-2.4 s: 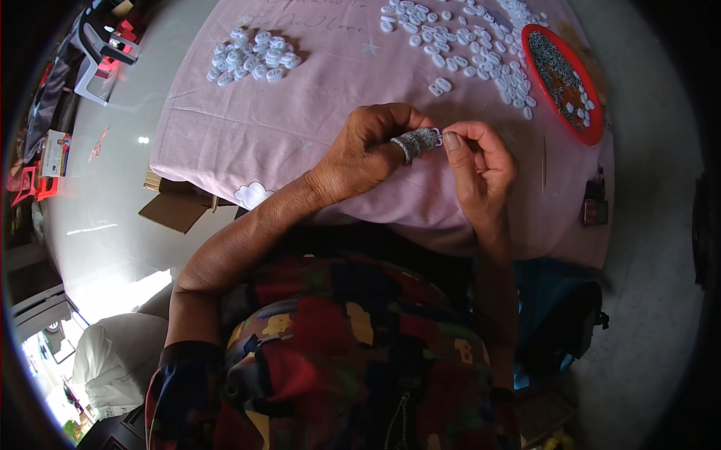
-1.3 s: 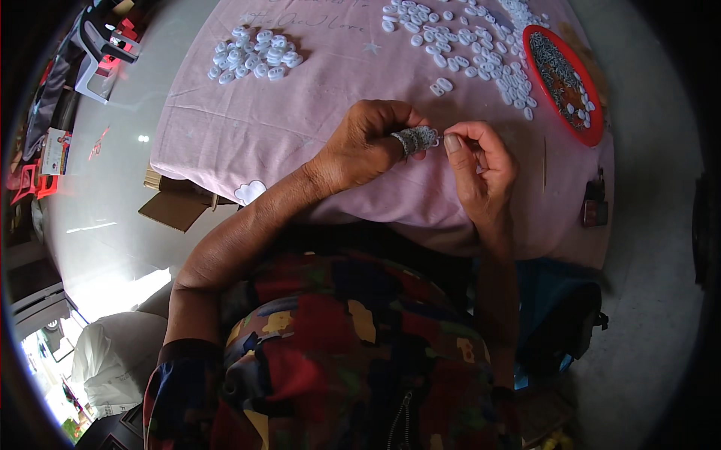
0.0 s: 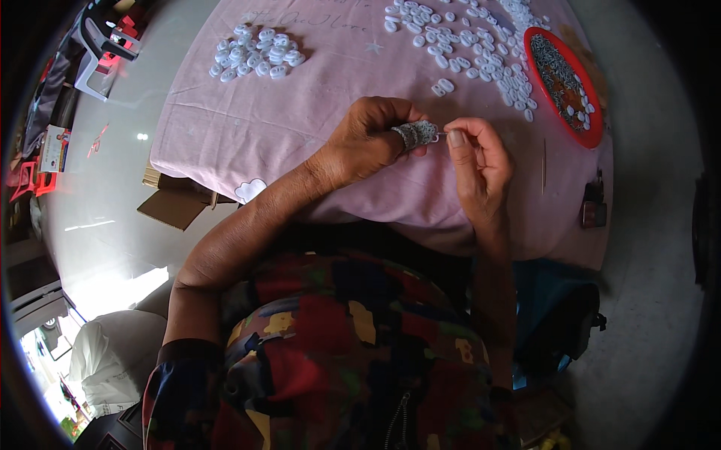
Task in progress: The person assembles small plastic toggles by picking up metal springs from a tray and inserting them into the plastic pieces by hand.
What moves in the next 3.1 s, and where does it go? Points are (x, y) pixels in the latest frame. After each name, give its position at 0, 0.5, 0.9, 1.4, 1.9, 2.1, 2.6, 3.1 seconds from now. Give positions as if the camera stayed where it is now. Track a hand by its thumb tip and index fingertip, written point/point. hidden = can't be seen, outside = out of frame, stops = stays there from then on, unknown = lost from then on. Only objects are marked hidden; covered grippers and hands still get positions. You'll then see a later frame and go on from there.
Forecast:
white oval plastic toggle shell: (446, 85) (446, 85) (446, 85) (446, 85) (456, 110) (458, 115) (452, 123) (447, 140)
left hand: (417, 134)/(429, 135) (419, 135)/(431, 136) (421, 132)/(428, 132) (408, 131)/(425, 127) (411, 130)/(425, 128) (412, 129)/(426, 128) (401, 136)/(427, 129) (403, 135)/(429, 126)
right hand: (455, 134)/(451, 128) (449, 132)/(448, 133) (445, 131)/(444, 132) (469, 93)/(465, 79) (461, 116)/(457, 97) (461, 124)/(460, 103) (453, 132)/(452, 105) (455, 134)/(446, 112)

